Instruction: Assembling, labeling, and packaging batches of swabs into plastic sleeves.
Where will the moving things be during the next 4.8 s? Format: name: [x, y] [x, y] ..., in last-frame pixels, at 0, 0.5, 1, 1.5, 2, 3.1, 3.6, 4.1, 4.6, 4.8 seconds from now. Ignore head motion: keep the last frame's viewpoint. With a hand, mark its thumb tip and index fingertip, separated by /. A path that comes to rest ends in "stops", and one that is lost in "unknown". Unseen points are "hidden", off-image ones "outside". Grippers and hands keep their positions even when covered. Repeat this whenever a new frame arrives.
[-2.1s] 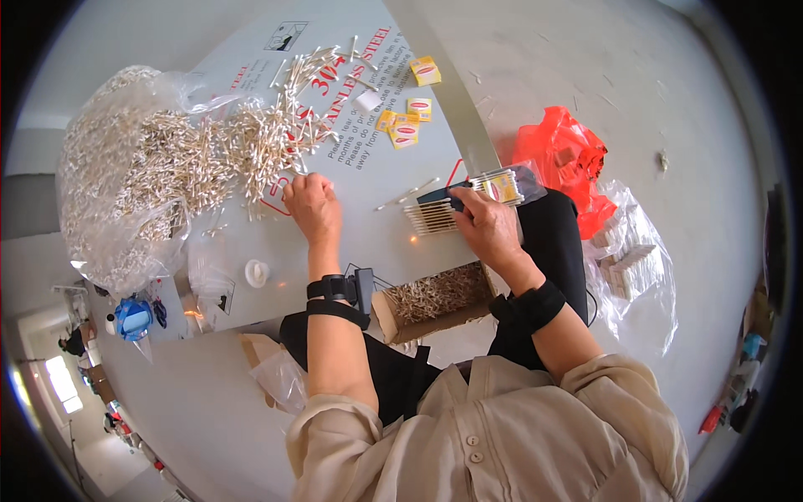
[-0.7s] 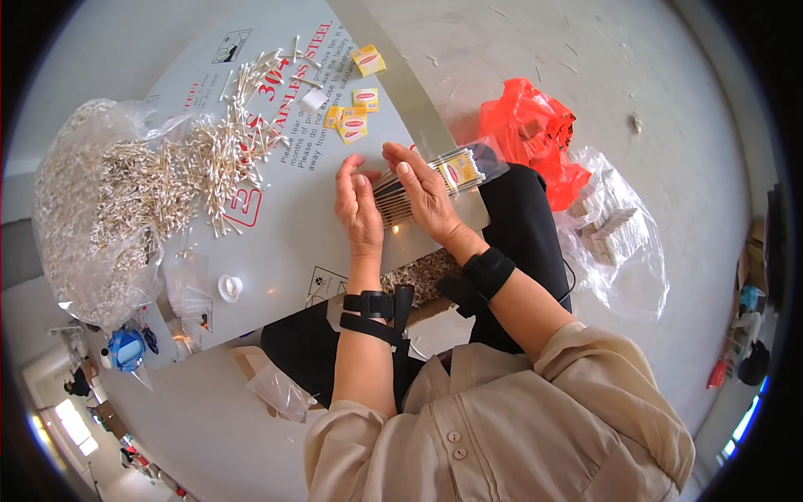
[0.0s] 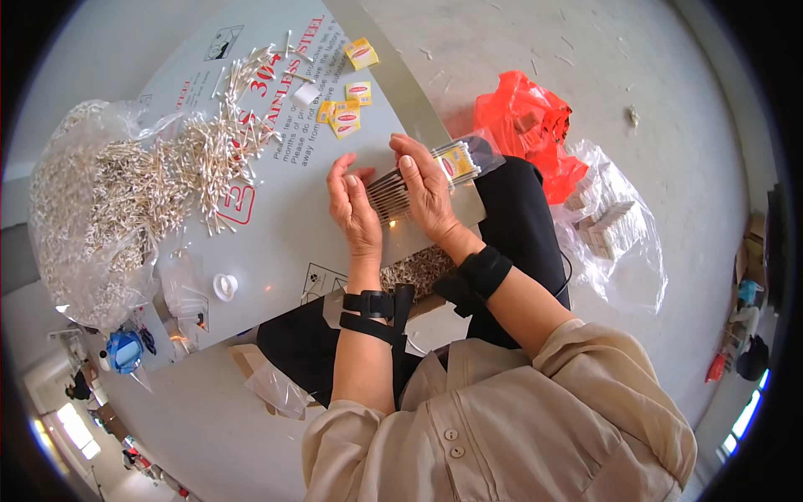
batch of cotton swabs: [388, 195] [383, 198] [397, 194] [402, 191] [415, 182] [433, 173] [442, 169] stops
left hand: [351, 173]/[351, 155] [345, 182]/[346, 162] [402, 216]/[376, 176] [413, 216]/[381, 176] [415, 209]/[387, 170] [408, 170]/[380, 145] [418, 161]/[380, 138] [245, 185]/[213, 183] [289, 222]/[253, 209] [280, 207]/[243, 190]
right hand: [403, 157]/[395, 137] [397, 166]/[393, 150] [418, 199]/[401, 165] [412, 210]/[396, 181] [441, 189]/[441, 140] [450, 145]/[445, 137] [469, 140]/[464, 132] [394, 221]/[386, 212] [282, 194]/[288, 145] [263, 187]/[277, 146]

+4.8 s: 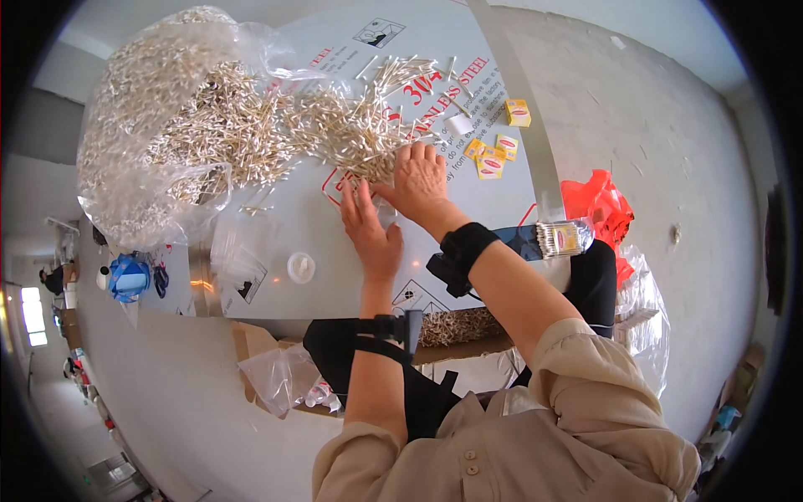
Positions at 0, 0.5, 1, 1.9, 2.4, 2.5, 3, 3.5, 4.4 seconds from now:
batch of cotton swabs: hidden [411, 168] [454, 202] [460, 213] [463, 236] [471, 227] [469, 220] [471, 221] [475, 224]
left hand: [391, 213]/[363, 181] [393, 164]/[393, 144] [382, 173]/[378, 145] [427, 236]/[428, 227] [396, 209]/[398, 200] [396, 212]/[395, 201] [406, 195]/[409, 192] [404, 216]/[400, 216] [449, 232]/[464, 199]
right hand: [376, 187]/[404, 155] [419, 181]/[420, 174] [475, 223]/[479, 212] [478, 225]/[485, 217] [490, 244]/[490, 234] stops

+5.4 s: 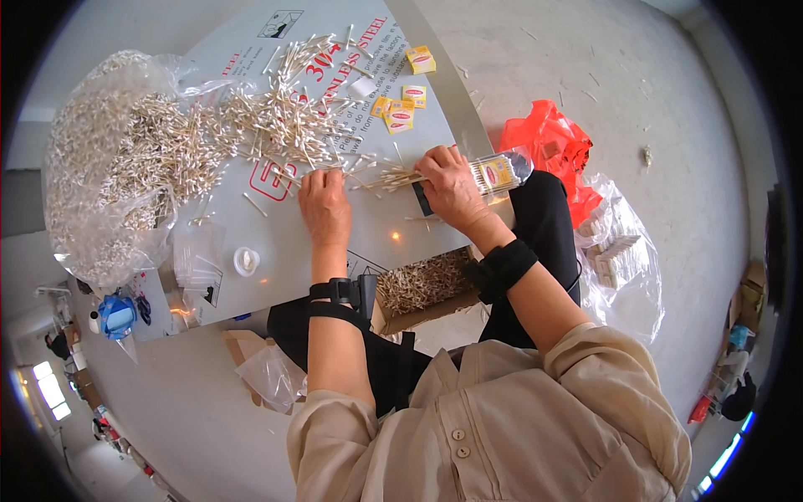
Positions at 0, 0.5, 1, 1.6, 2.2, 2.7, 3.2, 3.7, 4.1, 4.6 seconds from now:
batch of cotton swabs: [398, 178] [391, 185] [384, 191] [387, 186] [392, 180] [401, 190] [404, 198] [414, 209] [427, 210] [431, 212]
left hand: [339, 180]/[341, 177] [367, 182]/[374, 165] [357, 210]/[348, 197] [353, 223]/[350, 220] [340, 194]/[337, 193] [390, 210]/[379, 190] [399, 216]/[399, 206] [416, 225]/[420, 215] [418, 222]/[418, 212] [422, 221]/[418, 204]
right hand: [428, 178]/[421, 170] [414, 194]/[400, 177] [422, 206]/[426, 173] [422, 211]/[420, 208] [427, 218]/[430, 215] [428, 206]/[425, 200] [422, 168]/[421, 169] [411, 184]/[418, 177] [441, 197]/[446, 196] [431, 182]/[436, 180]

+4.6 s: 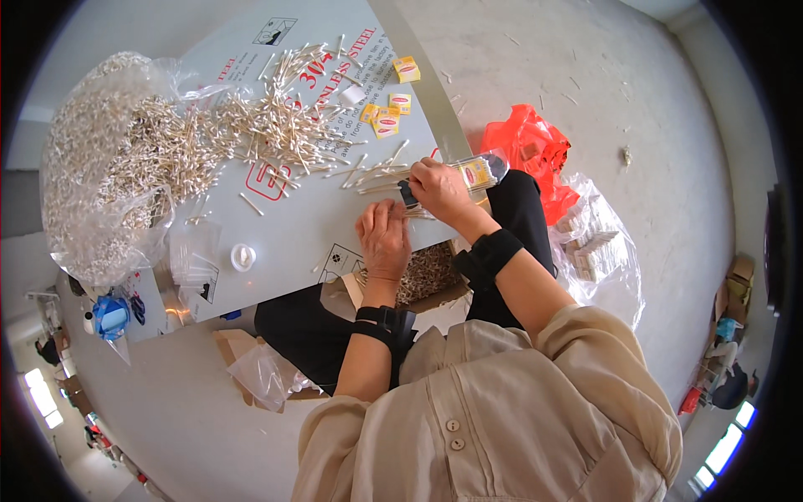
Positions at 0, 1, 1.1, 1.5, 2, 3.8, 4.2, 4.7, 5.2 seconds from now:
left hand: [405, 219]/[401, 203] [414, 231]/[395, 193] [414, 228]/[386, 192] [412, 232]/[384, 195] [400, 234]/[381, 198] [415, 226]/[393, 192] [418, 227]/[398, 192] stops
right hand: [413, 183]/[418, 181] [426, 208]/[425, 190] [426, 211]/[424, 193] [422, 226]/[421, 221] [420, 223]/[420, 214] [427, 207]/[419, 192] [425, 207]/[422, 196] [425, 206]/[427, 205] [422, 207]/[419, 198]

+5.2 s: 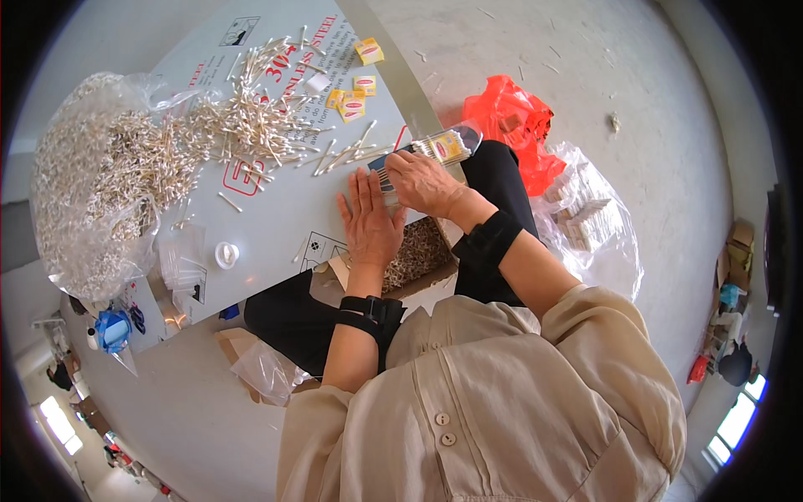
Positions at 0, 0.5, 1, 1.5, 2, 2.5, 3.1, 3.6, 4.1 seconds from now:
left hand: [402, 208]/[370, 172] [402, 206]/[370, 172] [372, 212]/[353, 184] [402, 220]/[374, 179] [399, 207]/[374, 165] [370, 214]/[352, 187] [363, 194]/[361, 192] [365, 203]/[364, 192] [377, 210]/[372, 200]
right hand: [398, 187]/[395, 178] [402, 185]/[403, 184] [407, 185]/[408, 180] [412, 180]/[413, 175] [406, 190]/[401, 184] [402, 191]/[404, 185] [407, 180]/[411, 178] [408, 172]/[411, 164] [404, 180]/[404, 179]

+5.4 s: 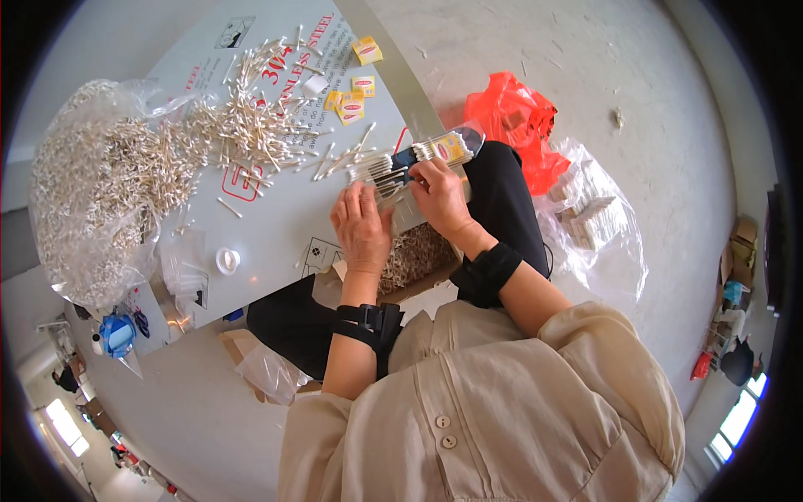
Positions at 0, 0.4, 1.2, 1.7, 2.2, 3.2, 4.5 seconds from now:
left hand: [390, 211]/[373, 187] [401, 213]/[371, 174] [346, 179]/[329, 160] [351, 183]/[335, 162] [357, 169]/[338, 150] [370, 184]/[348, 161] [399, 204]/[365, 170]
right hand: [414, 184]/[415, 174] [409, 170]/[404, 150] [407, 150]/[398, 135] [406, 154]/[398, 139] [409, 155]/[399, 141] [410, 156]/[399, 140] [407, 143]/[393, 134]

